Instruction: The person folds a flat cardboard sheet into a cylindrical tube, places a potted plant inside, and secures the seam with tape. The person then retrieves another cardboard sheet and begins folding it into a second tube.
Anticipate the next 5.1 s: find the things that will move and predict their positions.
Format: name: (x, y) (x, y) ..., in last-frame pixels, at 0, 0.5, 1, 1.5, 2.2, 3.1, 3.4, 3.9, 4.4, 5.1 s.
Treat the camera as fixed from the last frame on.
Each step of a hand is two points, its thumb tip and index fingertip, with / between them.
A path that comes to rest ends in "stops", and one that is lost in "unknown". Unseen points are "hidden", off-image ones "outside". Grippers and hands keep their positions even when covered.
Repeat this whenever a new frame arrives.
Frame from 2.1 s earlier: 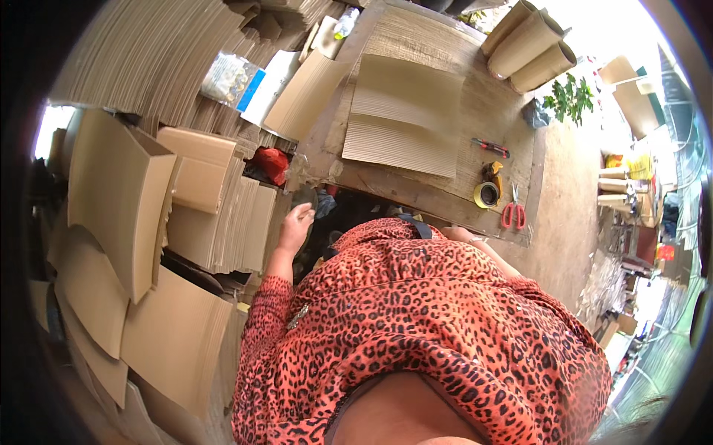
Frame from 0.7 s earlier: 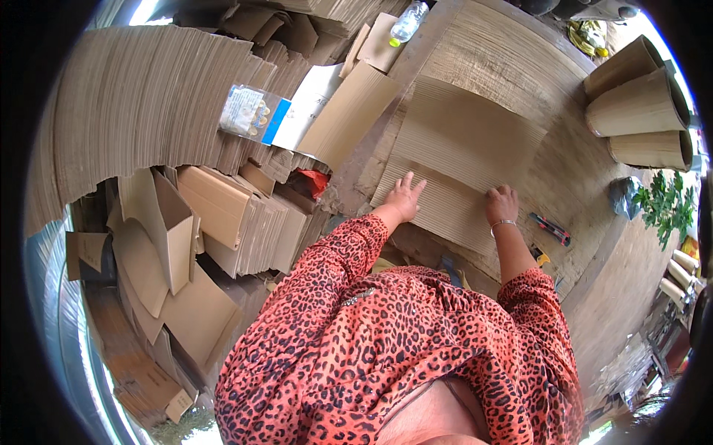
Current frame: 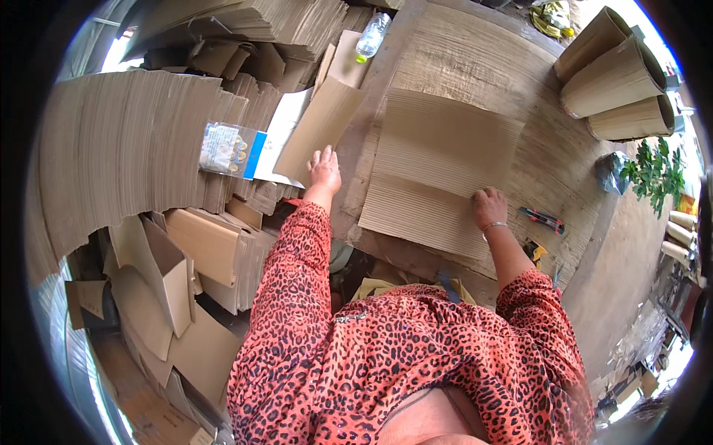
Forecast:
narrow corrugated cardboard sheet: (320, 129) (386, 165) (402, 199) (406, 214) (438, 161) (441, 154) (442, 156) (440, 157) (445, 159) (454, 153)
left hand: (337, 172)/(334, 154) (363, 217)/(366, 207) (372, 238)/(378, 232) (386, 245)/(396, 241) (421, 190)/(430, 181) (426, 178)/(434, 174) (422, 181)/(433, 176) (420, 183)/(431, 178) (435, 195)/(438, 170) (432, 196)/(450, 144)
right hand: (479, 202)/(477, 198) (497, 189)/(476, 189) (461, 226)/(461, 212) (457, 252)/(459, 233) (491, 203)/(495, 184) (503, 188)/(511, 178) (489, 206)/(492, 190) (486, 202)/(489, 193) (489, 202)/(489, 178) (486, 195)/(478, 160)

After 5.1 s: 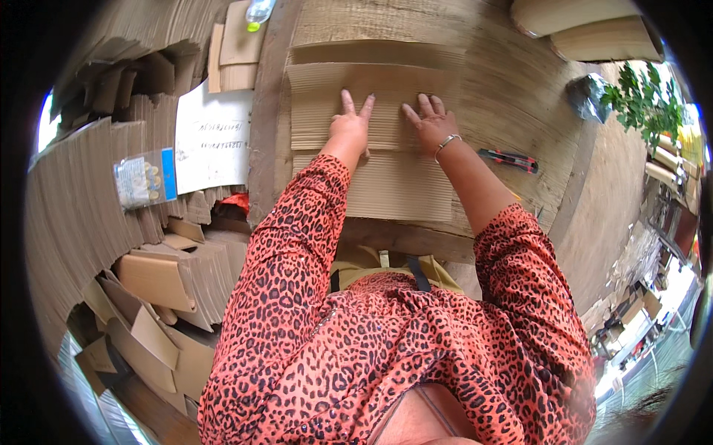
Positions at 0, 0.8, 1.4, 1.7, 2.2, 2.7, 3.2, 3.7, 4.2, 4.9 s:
leafy plant in a plastic-wrapped pot: (629, 100) (629, 100) (624, 120) (611, 136) (569, 105) (513, 81) (388, 159) (393, 170) (423, 166) (387, 148)
small white plant label: hidden hidden hidden hidden hidden hidden hidden (452, 143) (448, 147) (497, 50)
left hand: (363, 156)/(371, 96) (356, 166)/(360, 98) (349, 171)/(352, 103) (349, 171)/(351, 103) (351, 167)/(355, 99) (353, 155)/(361, 94) (360, 140)/(357, 102) (342, 128)/(346, 108) (445, 133)/(451, 120) (517, 183)/(520, 178)
right hand: (423, 141)/(405, 106) (597, 131)/(599, 136) (595, 120)/(593, 120) (593, 126)/(592, 124) (578, 122)/(599, 116) (542, 118)/(548, 107) (477, 159)/(492, 139) (471, 166)/(505, 138) (463, 165)/(497, 137) (467, 162)/(493, 134)

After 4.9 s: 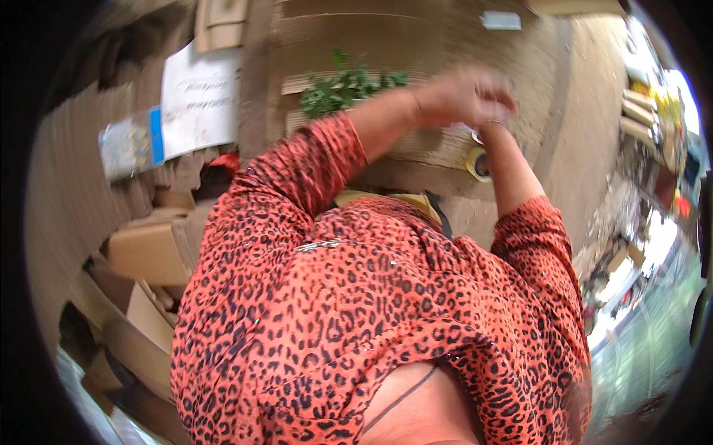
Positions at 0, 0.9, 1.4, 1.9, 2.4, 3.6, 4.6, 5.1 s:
large corrugated cardboard sheet: (351, 117) (349, 102) (343, 108) (343, 112) (335, 114) (298, 113) stops
leafy plant in a plastic-wrapped pot: (362, 91) (354, 69) (349, 75) (344, 81) (340, 79) (333, 86) (321, 86) (359, 97)
left hand: (503, 118)/(505, 114) (379, 104)/(381, 106) (376, 106)/(375, 106) (377, 106)/(378, 107) (393, 103)/(395, 102) (390, 80)/(394, 71) (384, 60)/(402, 51) (374, 4)/outside
right hand: (444, 107)/(468, 79) (409, 71)/(439, 43) (407, 78)/(432, 51) (402, 84)/(433, 55) (405, 86)/(432, 52) (413, 107)/(403, 76) (415, 124)/(411, 91) (420, 122)/(412, 92)

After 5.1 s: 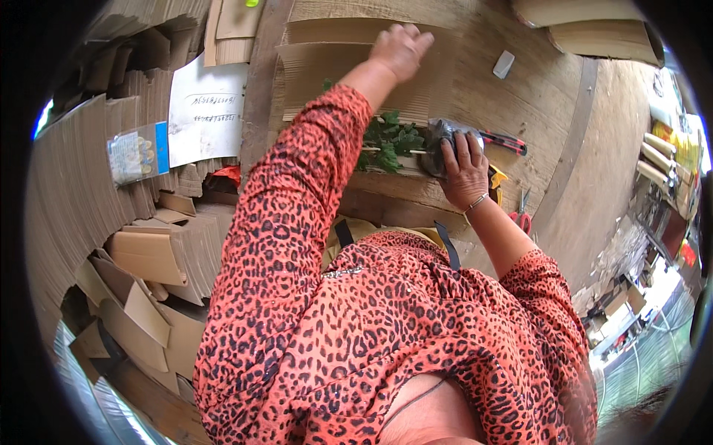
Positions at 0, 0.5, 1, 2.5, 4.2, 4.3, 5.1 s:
large corrugated cardboard sheet: (384, 167) (384, 167) (384, 167) (384, 167) (356, 128) stops
narrow corrugated cardboard sheet: (351, 73) (351, 73) (356, 80) (366, 86) (372, 63) stops
leafy plant in a plastic-wrapped pot: (396, 142) (357, 130) (408, 149) (400, 154) (371, 95) (370, 94) (365, 95)
left hand: (418, 58)/(428, 38) (421, 47)/(422, 37) (414, 64)/(422, 62) (424, 70)/(427, 66) (440, 130)/(449, 102) (439, 136)/(448, 109) (418, 129)/(424, 135)
right hand: (446, 171)/(444, 144) (444, 177)/(450, 145) (446, 180)/(446, 149) (446, 177)/(441, 157) (448, 139)/(432, 88) (448, 138)/(432, 88) (441, 133)/(423, 82)

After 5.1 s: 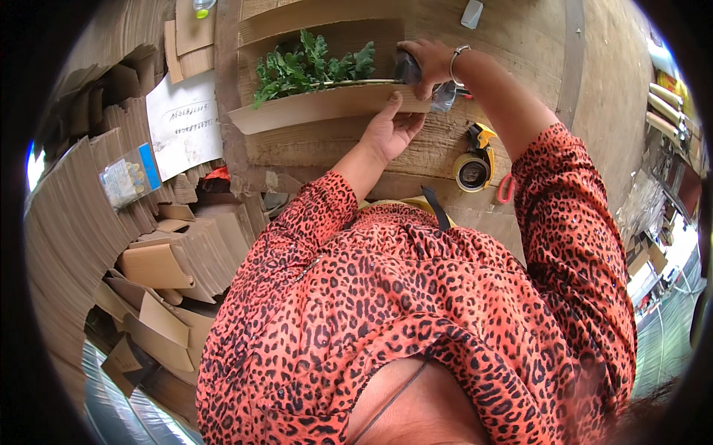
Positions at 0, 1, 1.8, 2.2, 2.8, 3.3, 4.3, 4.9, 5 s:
large corrugated cardboard sheet: (332, 102) (328, 102) (325, 95) (323, 135) (313, 130) (310, 129) (326, 130) (337, 116) (340, 115)
narrow corrugated cardboard sheet: (334, 36) (334, 36) (334, 36) (334, 36) (334, 36) (334, 36) (334, 36) (331, 73) (334, 73)
leafy plant in a plastic-wrapped pot: (336, 69) (335, 66) (325, 60) (320, 101) (313, 97) (308, 99) (277, 105) (390, 72) (392, 73)
left hand: (399, 94)/(410, 100) (397, 120)/(398, 124) (390, 101)/(393, 97) (391, 131)/(391, 125) (384, 118)/(385, 118) (377, 96)/(389, 104) (345, 101)/(340, 100) (340, 88)/(331, 95) (339, 87)/(331, 96)
right hand: (426, 95)/(398, 43) (419, 92)/(405, 39) (409, 84)/(392, 34) (403, 119)/(381, 69) (393, 111)/(371, 64) (394, 122)/(374, 70) (406, 110)/(384, 76) (418, 113)/(389, 59) (421, 113)/(390, 58)

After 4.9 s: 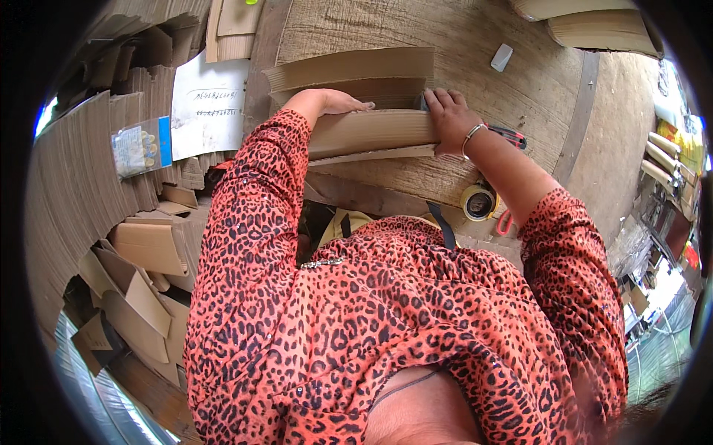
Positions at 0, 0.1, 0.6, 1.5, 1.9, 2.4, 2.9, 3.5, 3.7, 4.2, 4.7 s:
large corrugated cardboard sheet: (362, 131) (364, 131) (372, 132) (341, 122) (359, 122) (366, 122) (366, 128) (353, 117) (362, 123) (366, 116) (371, 119)
narrow corrugated cardboard sheet: (368, 89) (371, 91) (380, 94) (348, 89) (363, 86) (382, 87) (350, 88) (345, 87) (319, 85) hidden hidden
leafy plant in a plastic-wrapped pot: (423, 102) (426, 103) (384, 103) (333, 94) (303, 90) (380, 94) (321, 98) (313, 93) (311, 94) hidden hidden
left hand: (373, 107)/(358, 109) (372, 105)/(358, 109) (355, 104)/(343, 110) (420, 136)/(418, 91) (369, 103)/(362, 100) (375, 96)/(364, 98) (436, 133)/(435, 91) (441, 130)/(435, 89) (411, 114)/(401, 98) (361, 87)/(347, 93) (445, 104)/(414, 97)
right hand: (442, 147)/(427, 90) (444, 148)/(428, 89) (462, 158)/(446, 95) (435, 144)/(436, 96) (437, 144)/(434, 93) (445, 147)/(443, 89) (456, 151)/(451, 90) (449, 144)/(447, 89) stops

